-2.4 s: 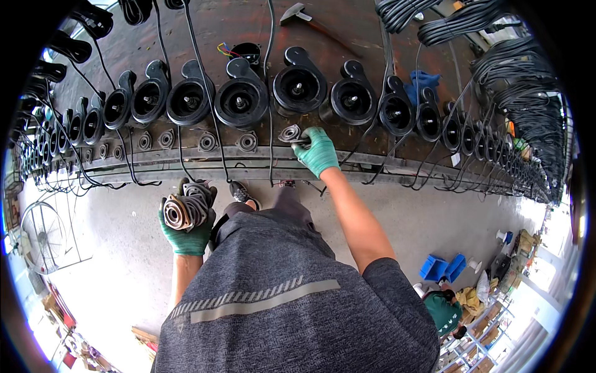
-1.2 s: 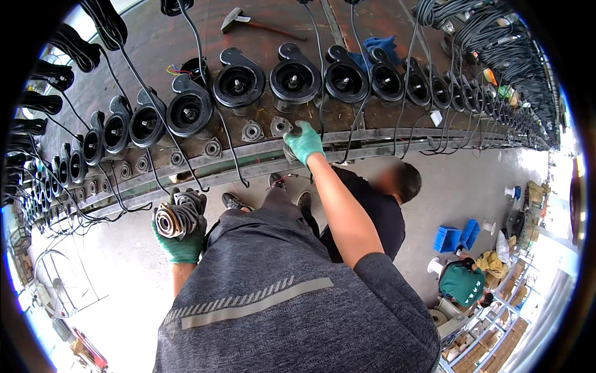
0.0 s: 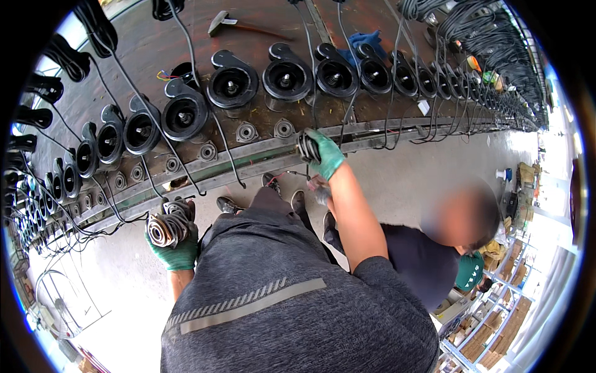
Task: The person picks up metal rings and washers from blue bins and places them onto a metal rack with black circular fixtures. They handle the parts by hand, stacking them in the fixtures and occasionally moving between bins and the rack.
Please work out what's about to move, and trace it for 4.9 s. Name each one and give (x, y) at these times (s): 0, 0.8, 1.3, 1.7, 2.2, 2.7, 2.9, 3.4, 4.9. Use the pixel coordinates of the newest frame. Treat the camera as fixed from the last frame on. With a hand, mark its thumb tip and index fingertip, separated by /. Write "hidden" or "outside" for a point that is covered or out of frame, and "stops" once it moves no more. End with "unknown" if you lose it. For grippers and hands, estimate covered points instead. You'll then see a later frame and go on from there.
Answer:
stack of metal flange plates: (171, 225) (189, 220) (218, 198) (260, 184) (338, 165) (397, 150) (401, 152) (386, 153) hidden
grey metal flange plate: hidden hidden (369, 137) (349, 112) stops
grey metal flange plate: hidden hidden hidden (370, 130) (373, 108) stops
grey metal flange plate: hidden hidden hidden hidden hidden hidden hidden (428, 124) (403, 111)
rusty metal flange plate: hidden hidden hidden hidden hidden hidden hidden (421, 127) (411, 110)
left hand: (188, 223)/(181, 206) (201, 211)/(193, 197) (196, 193)/(220, 173) (275, 185)/(267, 166) (320, 157)/(332, 143) (382, 138)/(377, 130) (378, 140)/(382, 136) (378, 147)/(373, 138) unknown
right hand: (308, 130)/(302, 133) (326, 116)/(322, 111) (369, 130)/(367, 125) (367, 121)/(365, 116) (389, 112)/(387, 106) (403, 156)/(398, 142) (418, 159)/(409, 145) (428, 129)/(421, 117) (413, 110)/(413, 102)

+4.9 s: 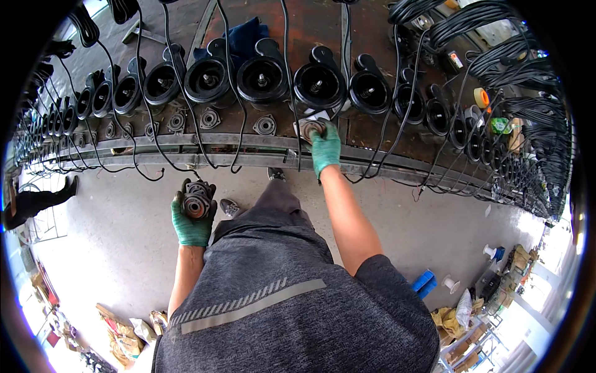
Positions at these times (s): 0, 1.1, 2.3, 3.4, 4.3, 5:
stack of metal flange plates: hidden (303, 193) (378, 181) (393, 191) (447, 191) (442, 164)
grey metal flange plate: (310, 131) (295, 128) (295, 128) (295, 128) hidden hidden
rusty metal flange plate: (314, 131) (339, 134) (339, 134) (339, 134) (339, 134) hidden
grey metal flange plate: hidden hidden (400, 176) (370, 131) stops
grey metal flange plate: hidden hidden (409, 180) (396, 144) stops
rusty metal flange plate: hidden hidden hidden (422, 165) (417, 149) (417, 149)
grey metal flange plate: hidden hidden hidden hidden (436, 194) (450, 164)
right hand: (310, 131)/(316, 120) (311, 195)/(301, 164) (409, 184)/(404, 170) (425, 165)/(426, 158) (435, 200)/(435, 191) (454, 165)/(453, 160)

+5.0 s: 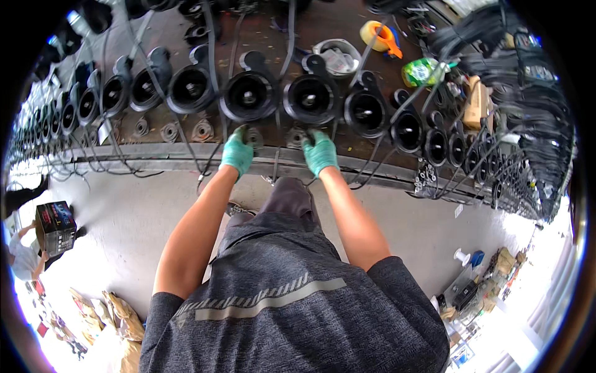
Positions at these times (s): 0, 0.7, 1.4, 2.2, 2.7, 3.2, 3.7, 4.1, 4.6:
stack of metal flange plates: (251, 138) (273, 128) hidden hidden hidden hidden hidden hidden hidden
grey metal flange plate: (297, 138) (317, 138) hidden hidden hidden hidden hidden hidden hidden
left hand: (247, 143)/(246, 126) (232, 185)/(228, 169) (369, 284)/(370, 281) (402, 288)/(400, 284) (376, 300)/(374, 298) (369, 304)/(367, 303) (380, 305)/(372, 305) (381, 300)/(375, 300) (379, 300)/(374, 300)
right hand: (304, 138)/(309, 132) (309, 160)/(308, 148) (273, 278)/(268, 274) (339, 322)/(337, 320) (352, 313)/(355, 309) (343, 303)/(345, 300) (373, 308)/(371, 307) (362, 296)/(359, 300) (348, 304)/(350, 301)

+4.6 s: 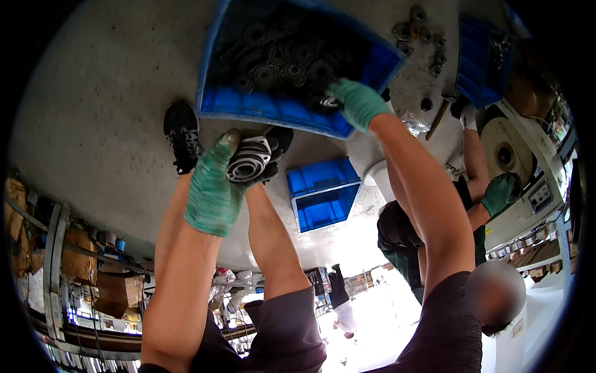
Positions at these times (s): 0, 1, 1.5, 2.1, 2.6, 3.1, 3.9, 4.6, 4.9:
pile of dark metal flange plates: (250, 159) (261, 162) (253, 155) (252, 145) (248, 131) (286, 188) (291, 200) (295, 203) (280, 195)
left hand: (227, 135)/(251, 135) (247, 138)/(263, 135) (234, 128)/(256, 127) (227, 120)/(254, 114) (226, 112)/(252, 105) (237, 148)/(286, 130) (270, 185)/(298, 144) (243, 168)/(299, 149) (218, 157)/(274, 141)
right hand: (341, 103)/(329, 89) (324, 103)/(310, 98) (319, 109)/(308, 106) (320, 112)/(304, 89) (344, 173)/(355, 119) (272, 231)/(323, 168) (271, 236)/(339, 172) (335, 232)/(359, 186) (328, 122)/(333, 116)

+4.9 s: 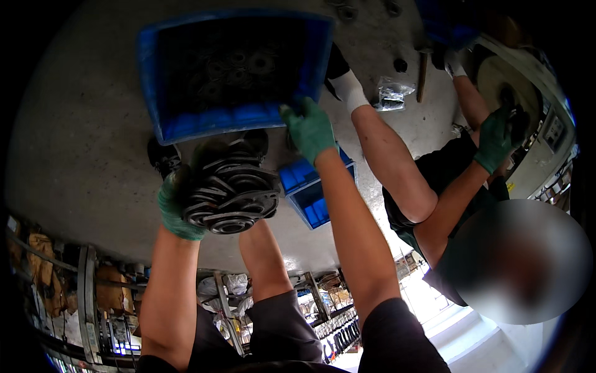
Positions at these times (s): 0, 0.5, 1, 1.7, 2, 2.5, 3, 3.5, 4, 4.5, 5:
pile of dark metal flange plates: (229, 191) (225, 189) (200, 185) (194, 183) (200, 182) (213, 186) (221, 182) (227, 178) (217, 182) (214, 174) (204, 175)
left hand: (164, 170)/(211, 142) (163, 182)/(207, 143) (153, 177)/(208, 142) (151, 174)/(212, 141) (156, 173)/(217, 141) (167, 177)/(227, 146) (157, 176)/(210, 141) (162, 171)/(217, 140) (168, 150)/(200, 138) (186, 120)/(200, 135) (167, 122)/(199, 127)
right hand: (286, 110)/(293, 102) (274, 69)/(269, 66) (257, 68)/(233, 51) (236, 68)/(216, 67) (244, 66)/(227, 60) (252, 74)/(248, 51) (230, 100)/(244, 69) (234, 104)/(227, 82) (221, 108)/(220, 80) (206, 119)/(194, 96) (207, 118)/(202, 92)

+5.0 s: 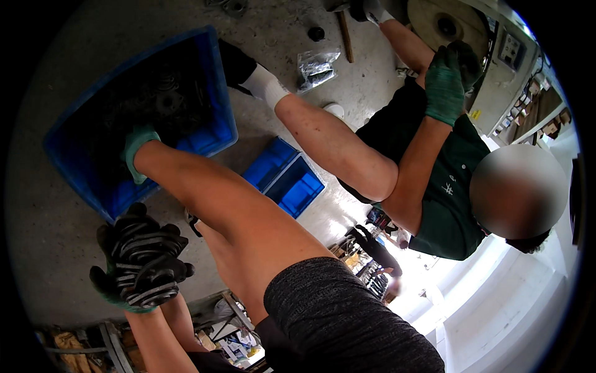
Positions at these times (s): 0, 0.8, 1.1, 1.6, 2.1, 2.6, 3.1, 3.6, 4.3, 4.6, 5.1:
pile of dark metal flange plates: (146, 261) (150, 259) (154, 258) (174, 327) outside outside outside outside outside outside (332, 360)
handful of metal flange plates: hidden hidden (151, 178) (275, 265) (402, 359) (434, 366) outside outside outside outside outside
left hand: (97, 232)/(121, 225) (105, 227)/(121, 219) (111, 221)/(122, 232) (127, 307)/(139, 311) outside unknown
right hand: (141, 179)/(128, 155) (131, 182)/(128, 160) (152, 180)/(135, 167) (292, 260)/(248, 246) (419, 347)/(398, 352) (444, 353)/(450, 352) outside outside outside outside outside

